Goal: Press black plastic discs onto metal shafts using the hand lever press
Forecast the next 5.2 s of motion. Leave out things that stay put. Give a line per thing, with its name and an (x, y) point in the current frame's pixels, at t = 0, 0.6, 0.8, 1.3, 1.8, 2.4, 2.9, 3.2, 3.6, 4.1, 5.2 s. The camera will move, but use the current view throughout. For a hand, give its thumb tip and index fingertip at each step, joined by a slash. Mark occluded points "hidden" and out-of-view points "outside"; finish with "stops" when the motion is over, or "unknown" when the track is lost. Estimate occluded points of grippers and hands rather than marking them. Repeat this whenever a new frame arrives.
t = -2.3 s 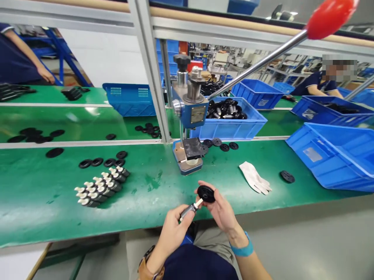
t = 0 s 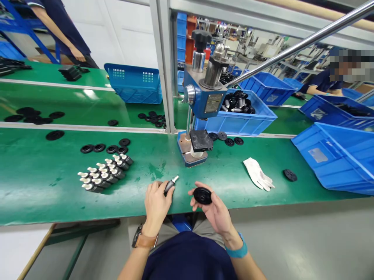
black plastic disc: (202, 195) (194, 203) (191, 201) (195, 212) (197, 216) (197, 212) (194, 214) (192, 214) (193, 215) (193, 216) (185, 198)
left hand: (172, 186)/(170, 184) (192, 205)/(195, 198) (189, 203)/(189, 201) (190, 214)/(195, 209) (194, 218)/(197, 213) (187, 213)/(195, 215) (182, 212)/(188, 218) (181, 211)/(186, 217) (180, 213)/(186, 219) (181, 214)/(185, 218) (184, 201)/(179, 202)
right hand: (212, 192)/(196, 184) (203, 203)/(192, 185) (196, 207)/(191, 193) (198, 215)/(193, 208) (198, 219)/(196, 214) (201, 212)/(197, 203) (200, 213)/(197, 202) (199, 214)/(196, 202) (199, 216)/(195, 204) (199, 217)/(196, 205) (238, 138)/(242, 135)

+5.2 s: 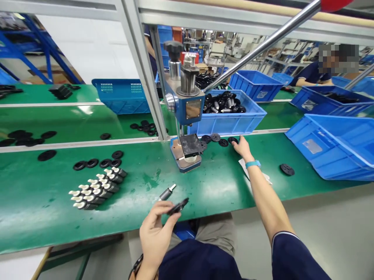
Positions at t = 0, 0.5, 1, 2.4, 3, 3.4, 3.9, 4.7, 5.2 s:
black plastic disc: (178, 207) (182, 206) (184, 216) (181, 225) (175, 209) (144, 218) (151, 220) (170, 227) (175, 214)
metal shaft with white tip: (167, 194) (167, 194) (167, 194) (167, 194) (167, 194) (165, 196) (178, 212) (181, 231) (182, 220)
black plastic disc: (233, 141) (235, 145) (208, 196) (213, 182) (214, 175) stops
left hand: (178, 210)/(173, 212) (178, 208)/(180, 206) (180, 217)/(181, 213) (179, 222)/(176, 221) (172, 210)/(173, 203) (138, 208)/(155, 205) (144, 205)/(162, 206) (164, 219)/(180, 221) (169, 205)/(182, 212)
right hand: (232, 139)/(236, 135) (230, 147)/(235, 143) (206, 201)/(205, 187) (209, 184)/(210, 176) (176, 212)/(170, 204) (165, 202)/(160, 194) (174, 215)/(171, 212) (172, 239)/(179, 229) (176, 227)/(179, 215)

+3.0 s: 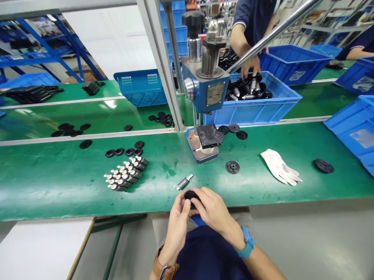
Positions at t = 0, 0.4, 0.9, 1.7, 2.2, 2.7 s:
black plastic disc: (192, 198) (164, 203) (171, 206) (189, 214) (192, 203) (191, 202)
metal shaft with white tip: (184, 183) (182, 185) (195, 201) (199, 219) (198, 209) (201, 204)
left hand: (189, 199)/(190, 192) (159, 194)/(173, 192) (164, 192)/(180, 194) (183, 206)/(197, 209) (187, 194)/(199, 201) (186, 188)/(198, 196)
right hand: (193, 200)/(188, 193) (182, 190)/(178, 182) (192, 204)/(189, 200) (191, 225)/(197, 216) (193, 214)/(196, 204) (196, 208)/(198, 201)

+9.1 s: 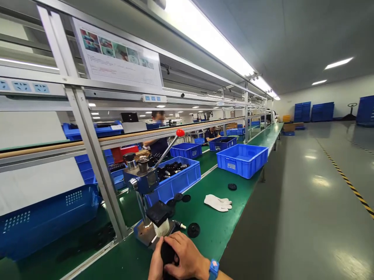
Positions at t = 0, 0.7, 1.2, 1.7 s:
black plastic disc: (168, 253) (163, 256) (171, 248) (178, 241)

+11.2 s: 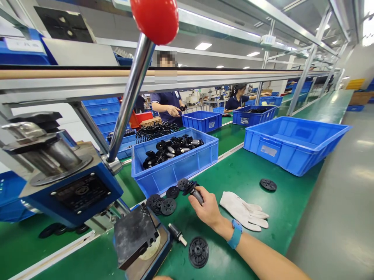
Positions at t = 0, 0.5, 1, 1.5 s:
assembled black disc and metal shaft: (194, 192) (194, 193) (186, 213) (179, 231)
right hand: (191, 196)/(190, 194) (191, 199)/(190, 193) (182, 222)/(181, 213) (186, 248)/(178, 227)

